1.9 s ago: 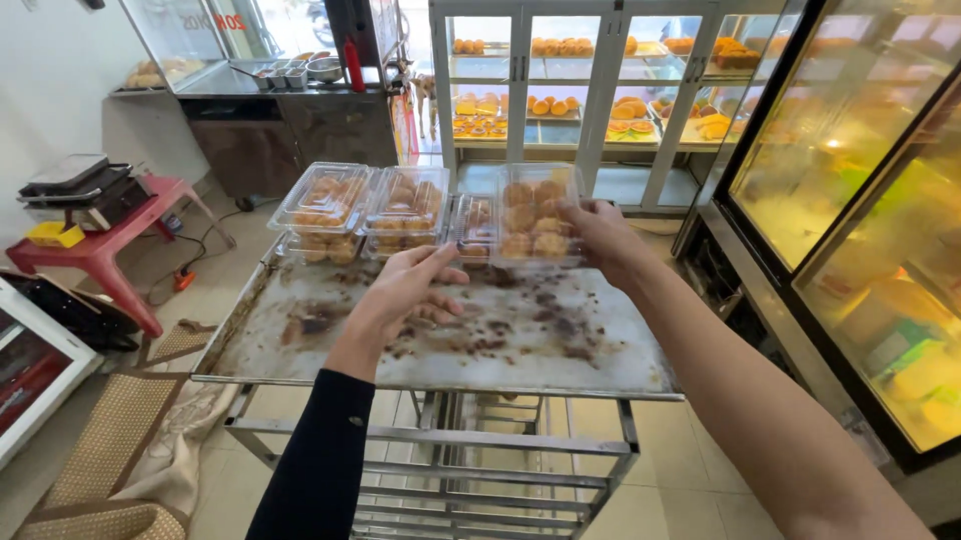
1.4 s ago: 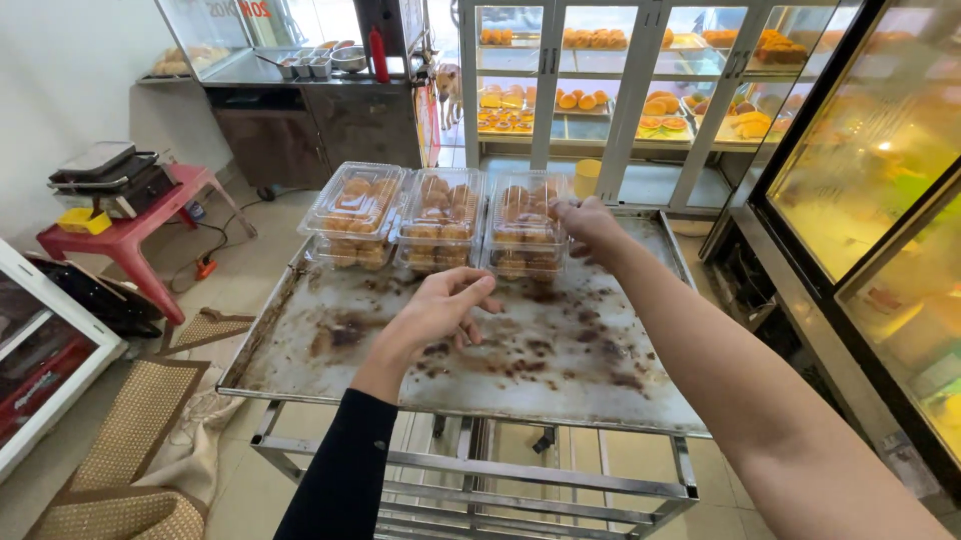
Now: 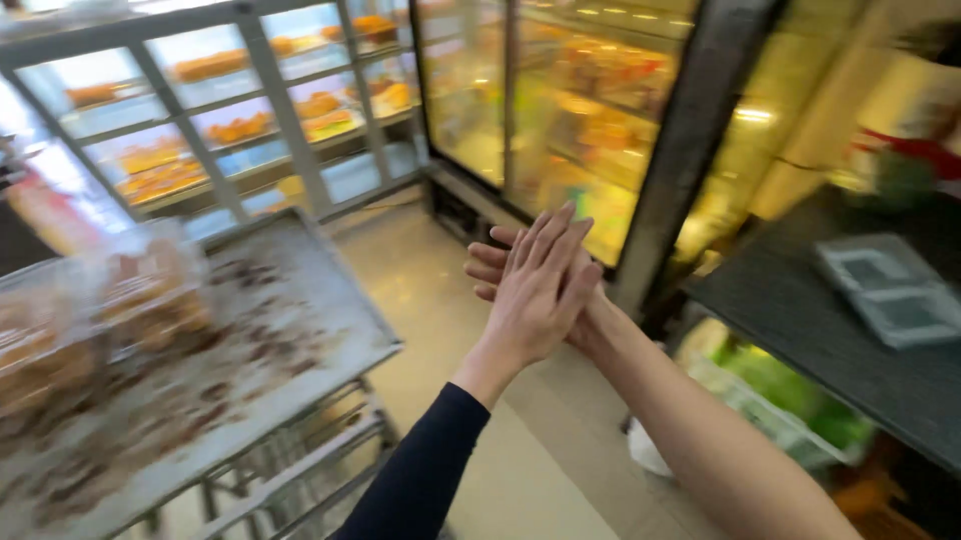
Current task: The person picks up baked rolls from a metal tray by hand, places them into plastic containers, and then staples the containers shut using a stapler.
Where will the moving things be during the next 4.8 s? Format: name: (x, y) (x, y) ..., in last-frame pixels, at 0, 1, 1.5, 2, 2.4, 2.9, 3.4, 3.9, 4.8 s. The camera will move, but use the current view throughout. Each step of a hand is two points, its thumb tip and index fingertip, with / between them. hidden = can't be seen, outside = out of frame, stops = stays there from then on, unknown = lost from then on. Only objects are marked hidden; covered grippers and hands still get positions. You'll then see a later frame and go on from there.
clear plastic clamshell container: (892, 288) (892, 288) (892, 288) (877, 279) (885, 272) outside outside outside outside
left hand: (596, 270)/(579, 217) (959, 360)/(942, 355) (912, 338)/(893, 326) (899, 343)/(882, 338) (915, 299)/(903, 304) outside outside outside outside
right hand: (554, 222)/(496, 228) outside outside (958, 349)/(940, 359) (875, 345)/(869, 329) (894, 336)/(891, 317) outside outside outside

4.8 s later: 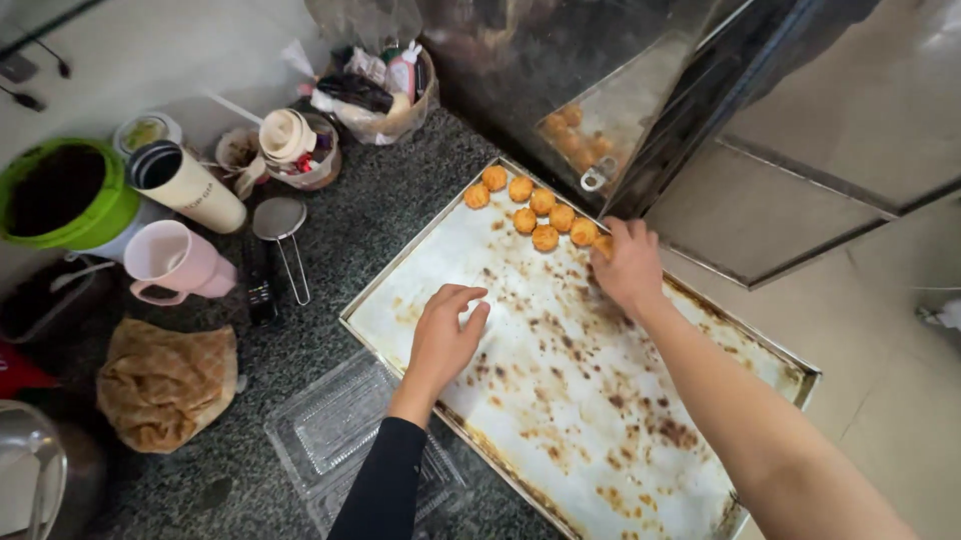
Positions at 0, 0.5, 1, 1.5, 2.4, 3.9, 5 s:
clear plastic clamshell container: (360, 450) (360, 450) (360, 450) (320, 432) (328, 422) stops
golden baked roll: (583, 231) (567, 239) (323, 334) (279, 425) stops
golden baked roll: (545, 237) (545, 237) (545, 237) (545, 237) (514, 216) (312, 398) (312, 398)
golden baked roll: (476, 195) (476, 195) (476, 195) (476, 195) (476, 195) (476, 195) (419, 180)
left hand: (485, 306)/(484, 293) (450, 315)/(449, 302) (222, 352)/(215, 347) (256, 402)/(240, 388) (388, 285)/(376, 264) (267, 332)/(252, 315) (313, 261)/(304, 244)
right hand: (595, 252)/(607, 220) (560, 254)/(575, 225) (309, 357)/(311, 323) (283, 436)/(289, 405) (509, 228)/(521, 195) (320, 367)/(315, 339) (406, 186)/(418, 162)

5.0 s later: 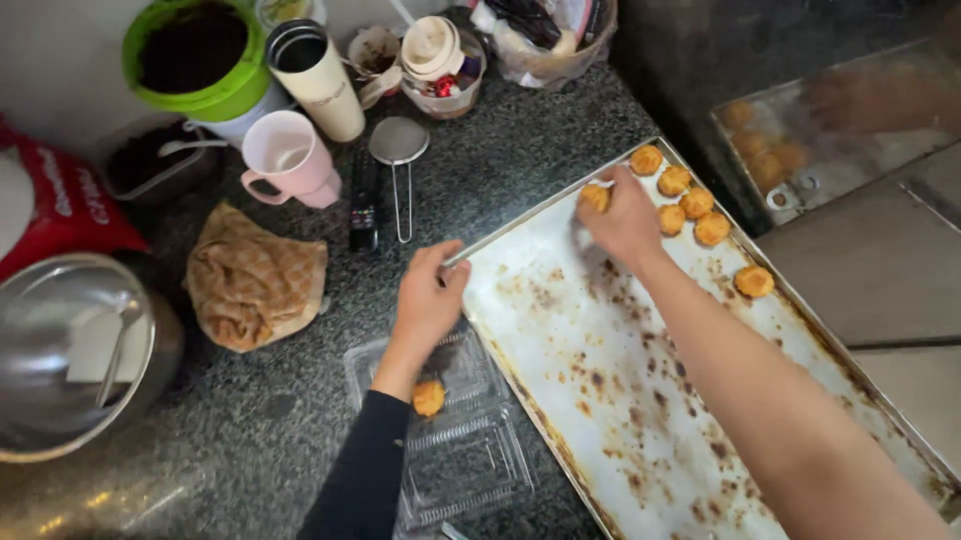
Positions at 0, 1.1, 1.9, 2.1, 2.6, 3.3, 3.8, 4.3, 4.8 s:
golden baked roll: (595, 198) (463, 399) stops
golden baked roll: (754, 280) (754, 280) (725, 325) (681, 309) (429, 331) (385, 387) stops
golden baked roll: (712, 228) (712, 228) (712, 228) (712, 228) (712, 228) (712, 228) (712, 228) (723, 259) (450, 338)
left hand: (467, 266)/(460, 243) (438, 383)/(441, 370) (570, 376)/(567, 357) (513, 363)/(511, 343) (346, 358)/(327, 336) (378, 350)/(368, 332) (555, 341)/(551, 320) (541, 315)/(537, 296) (376, 316)/(372, 304)
right hand: (582, 202)/(603, 178) (558, 346)/(557, 324) (719, 333)/(751, 316) (675, 318)/(694, 302) (414, 345)/(437, 321) (460, 345)/(471, 337) (702, 283)/(730, 253) (694, 263)/(725, 245) (444, 335)/(471, 304)

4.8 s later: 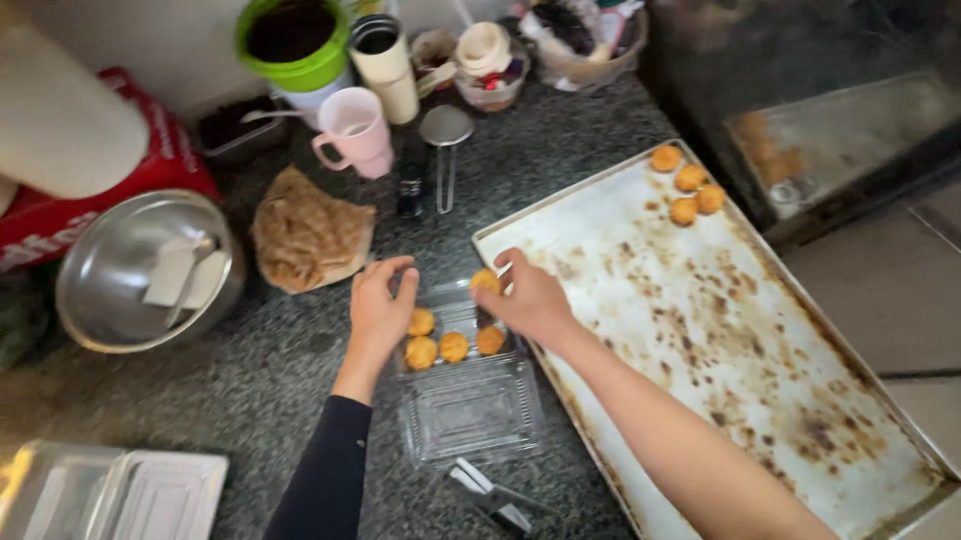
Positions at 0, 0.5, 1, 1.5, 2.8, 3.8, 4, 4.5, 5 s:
golden baked roll: (485, 283) (444, 316) (439, 326) (434, 335) stops
golden baked roll: (665, 158) (665, 158) (665, 158) (665, 158) (618, 263) (452, 326) (458, 316) (466, 301) (454, 331)
golden baked roll: (709, 198) (709, 198) (709, 198) hidden (647, 270) (475, 325) (483, 316) (484, 296) (476, 327)
left hand: (413, 273)/(409, 263) (391, 287)/(389, 275) (498, 264)/(496, 251) (638, 216)/(636, 199) (622, 282)/(617, 247) (450, 342)/(442, 313) (457, 335)/(447, 308) (463, 318)/(461, 274) (432, 337)/(430, 315)
right hand: (475, 291)/(500, 267) (433, 328)/(458, 302) (647, 251)/(675, 237) (718, 235)/(714, 194) (657, 268)/(644, 253) (479, 342)/(472, 309) (488, 338)/(481, 298) (493, 311)/(489, 288) (490, 336)/(490, 315)

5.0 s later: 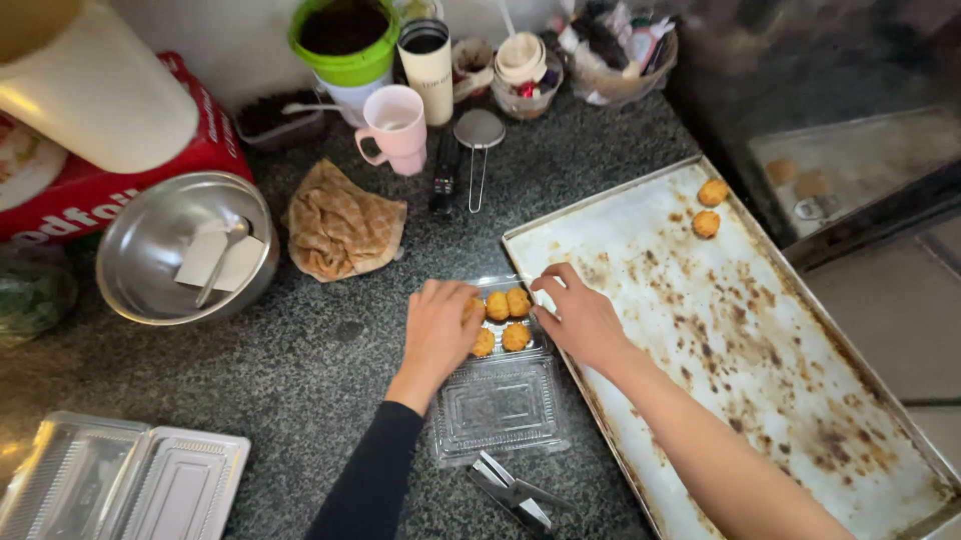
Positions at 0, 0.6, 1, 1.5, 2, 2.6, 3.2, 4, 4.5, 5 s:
clear plastic clamshell container: (493, 364) (493, 364) (493, 364) (493, 364) (484, 383) (404, 507) (475, 510) (536, 529) stops
black and silver stapler: (510, 490) (510, 490) (510, 490) (518, 491) (658, 446) (590, 482) outside outside outside outside
golden baked roll: (448, 353) (448, 353) (448, 353) (448, 353) (448, 353) (397, 463) hidden hidden hidden hidden
golden baked roll: (480, 342) (480, 342) (480, 342) (480, 342) (480, 342) (400, 494) hidden hidden hidden hidden
golden baked roll: (515, 337) (515, 337) (515, 337) (515, 337) (515, 337) (399, 536) hidden hidden hidden hidden
golden baked roll: (442, 322) (442, 322) (442, 322) (442, 322) (442, 322) (435, 448) hidden hidden hidden hidden
golden baked roll: (473, 307) (473, 307) (473, 307) (473, 307) (473, 307) (436, 480) hidden hidden hidden hidden
golden baked roll: (497, 305) (497, 305) (497, 305) (497, 305) (497, 305) (436, 515) hidden hidden hidden hidden
golden baked roll: (518, 301) (518, 301) (518, 301) (518, 301) (518, 301) outside hidden hidden hidden hidden
left hand: (480, 312)/(478, 291) (490, 411)/(492, 406) (463, 480)/(480, 462) (451, 522)/(456, 494) (506, 485)/(519, 462) outside/(296, 519) outside/(455, 492) outside/(532, 505) stops
right hand: (536, 312)/(536, 292) (579, 321)/(576, 337) (528, 434)/(532, 424) (528, 525)/(534, 487) (687, 438)/(640, 448) (611, 468)/(566, 495) outside outside outside outside

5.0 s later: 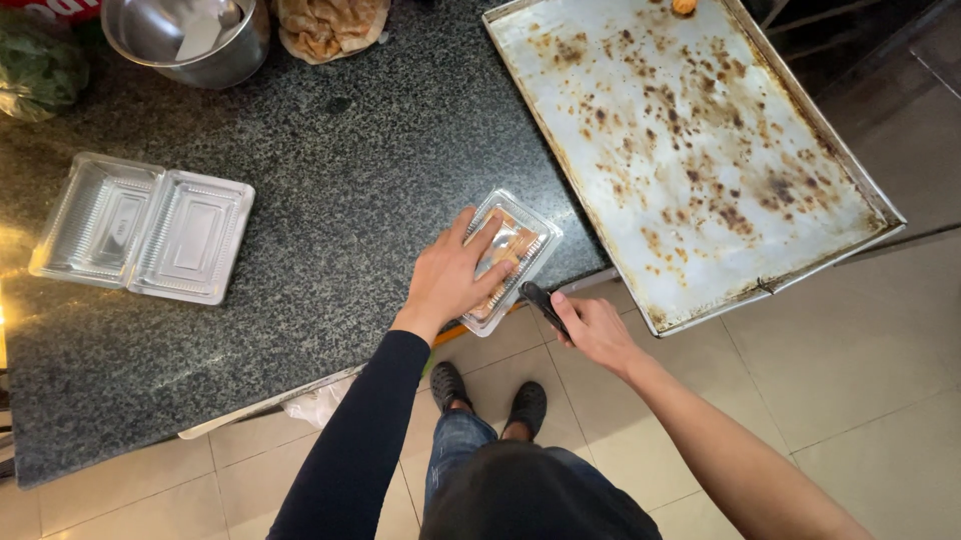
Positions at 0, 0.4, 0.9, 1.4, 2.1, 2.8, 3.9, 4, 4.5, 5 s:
clear plastic clamshell container: (503, 260) (501, 259) (500, 259) (496, 256) (474, 224) (476, 214) (455, 244) (445, 261) (434, 281) (445, 291)
black and silver stapler: (547, 307) (544, 304) (541, 303) (541, 303) (561, 296) (541, 293) (566, 272) (571, 270) (562, 299) (542, 314)
left hand: (510, 265)/(496, 214) (507, 262)/(494, 214) (508, 261)/(495, 213) (507, 261)/(490, 211) (478, 287)/(482, 298) (503, 275)/(503, 289) (412, 295)/(408, 301) (371, 276)/(367, 279) (491, 237)/(488, 236) (515, 279)/(513, 285)
right hand: (556, 297)/(566, 336) (553, 293)/(565, 333) (550, 293)/(562, 333) (550, 293)/(559, 332) (576, 276)/(561, 315) (549, 279)/(557, 323) (586, 256)/(562, 290) (591, 252)/(565, 287) (575, 281)/(573, 326) (552, 306)/(561, 336)

